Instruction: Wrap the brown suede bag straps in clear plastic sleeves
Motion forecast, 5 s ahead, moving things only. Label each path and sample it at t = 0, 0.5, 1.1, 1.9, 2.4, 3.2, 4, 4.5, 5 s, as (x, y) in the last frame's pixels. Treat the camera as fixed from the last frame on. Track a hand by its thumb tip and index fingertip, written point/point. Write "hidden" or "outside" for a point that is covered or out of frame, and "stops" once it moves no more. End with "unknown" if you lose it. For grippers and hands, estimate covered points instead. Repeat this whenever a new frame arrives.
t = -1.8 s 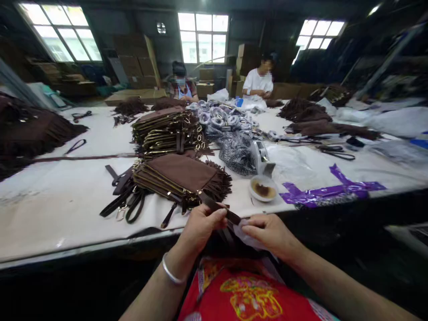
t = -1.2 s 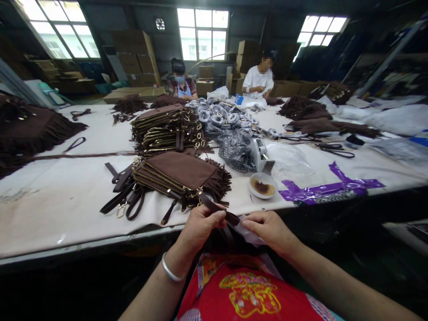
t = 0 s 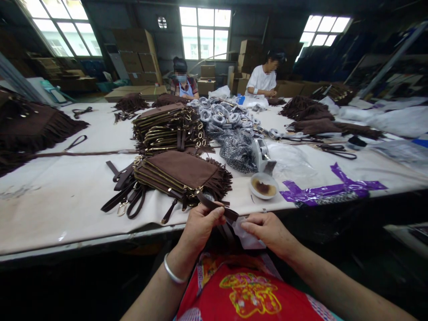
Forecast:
brown strap with gold clasp: (220, 209) (221, 209) (221, 212) (220, 213) (237, 221) (223, 214) (220, 212) (225, 210) (221, 215)
long clear plastic sleeve: (248, 236) (247, 237) (246, 236) (244, 238) (264, 255) (242, 230) (235, 237) (240, 236) (239, 233)
left hand: (224, 209)/(223, 207) (225, 209)/(225, 208) (225, 215)/(226, 215) (227, 214)/(226, 218) (210, 190)/(217, 196) (207, 192)/(211, 196) (210, 190)/(213, 193) (211, 189)/(216, 190) (201, 186)/(208, 191)
right hand: (242, 226)/(243, 234) (240, 226)/(240, 233) (239, 229)/(235, 229) (234, 225)/(232, 225) (252, 241)/(259, 244) (212, 189)/(213, 198) (221, 224)/(221, 223) (221, 210)/(223, 216) (221, 216)/(225, 223)

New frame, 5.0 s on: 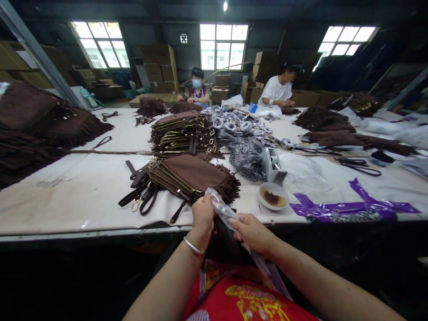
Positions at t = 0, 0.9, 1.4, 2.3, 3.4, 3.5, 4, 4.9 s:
brown strap with gold clasp: (228, 220) (201, 227) (199, 245) (208, 214) (205, 218) (205, 220) (200, 226) (203, 252)
long clear plastic sleeve: (245, 241) (203, 225) (200, 254) (209, 208) (206, 209) (206, 209) (202, 216) (206, 261)
left hand: (210, 190)/(216, 196) (208, 217)/(208, 222) (202, 212)/(205, 220) (212, 211)/(212, 219) (205, 216)/(208, 226) (205, 216)/(208, 225) (202, 220)/(202, 217) (204, 218)/(206, 221)
right hand: (228, 221)/(231, 228) (209, 211)/(203, 211) (208, 212)/(208, 215) (281, 159)/(281, 162) (244, 199)/(243, 204) (219, 211)/(222, 218) (204, 213)/(208, 218) (209, 220)/(208, 221)

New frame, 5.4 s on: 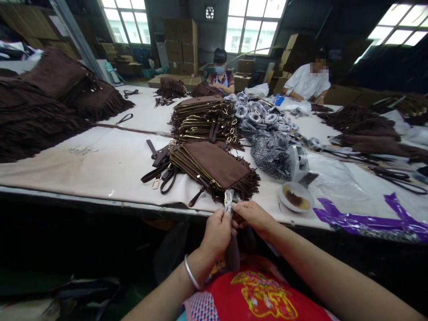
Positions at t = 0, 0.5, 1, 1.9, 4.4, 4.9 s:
brown strap with gold clasp: (231, 239) (246, 231) (237, 214) (252, 238) hidden hidden
long clear plastic sleeve: (233, 248) (249, 240) (234, 203) (258, 250) hidden hidden
left hand: (232, 211)/(234, 221) (231, 205)/(233, 211) (228, 205)/(230, 210) (240, 202)/(239, 210) unknown
right hand: (230, 206)/(232, 217) (236, 205)/(233, 212) (235, 210)/(239, 218) (241, 214)/(241, 218) unknown

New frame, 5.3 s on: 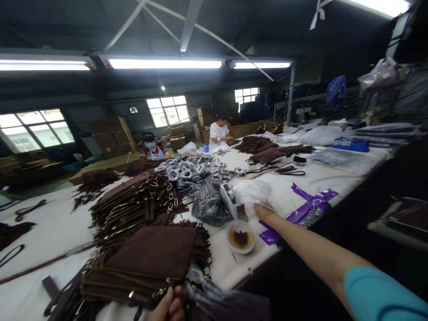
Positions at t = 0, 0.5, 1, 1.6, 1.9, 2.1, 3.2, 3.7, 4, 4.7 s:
small clear plastic wrap: hidden hidden (247, 239) outside (173, 309) (170, 309) outside outside outside outside
right hand: (251, 206)/(253, 203) (261, 219)/(262, 220) (240, 224)/(242, 231) (175, 295)/(194, 306) (163, 281)/(178, 294) (168, 289)/(170, 300) outside outside outside (166, 310)/(178, 316)

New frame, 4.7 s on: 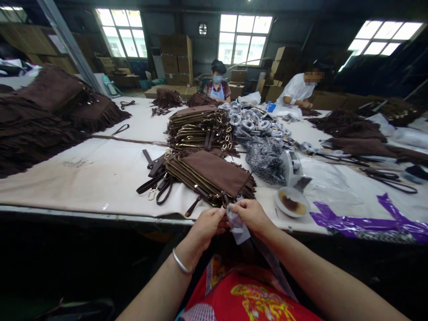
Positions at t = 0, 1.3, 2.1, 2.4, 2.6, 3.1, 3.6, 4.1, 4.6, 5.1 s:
small clear plastic wrap: (238, 226) (222, 199) (220, 201) (222, 202) (226, 201) (225, 207) (222, 201) (224, 203) (220, 197) (217, 191)
left hand: (227, 207)/(230, 215) (227, 202)/(225, 211) (220, 208)/(220, 215) (221, 211)/(221, 205) (221, 216)/(227, 212) (223, 197)/(228, 204) (222, 198)/(225, 206) (230, 204)/(225, 203) (224, 201)/(222, 201) (215, 195)/(212, 197)
right hand: (229, 204)/(233, 213) (227, 204)/(226, 210) (229, 192)/(227, 195) (230, 193)/(230, 195) (229, 192)/(230, 195) (229, 192)/(228, 195) (221, 189)/(221, 191) (218, 191)/(218, 191) (221, 186)/(222, 187) (226, 192)/(225, 191)

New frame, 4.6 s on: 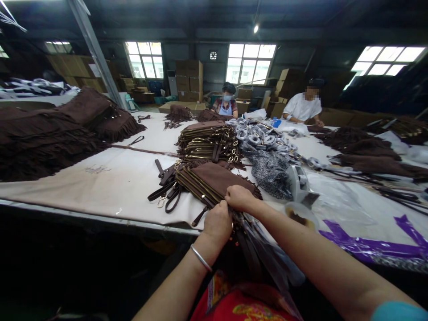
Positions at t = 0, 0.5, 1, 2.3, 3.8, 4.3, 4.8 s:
left hand: (230, 212)/(229, 212) (222, 205)/(220, 207) (225, 200)/(224, 209) (223, 200)/(224, 210) (227, 206)/(223, 213) stops
right hand: (228, 197)/(229, 198) (233, 203)/(231, 202) (237, 200)/(237, 203) (227, 207)/(226, 203) (231, 213)/(227, 208) (318, 179)/(314, 180) unknown

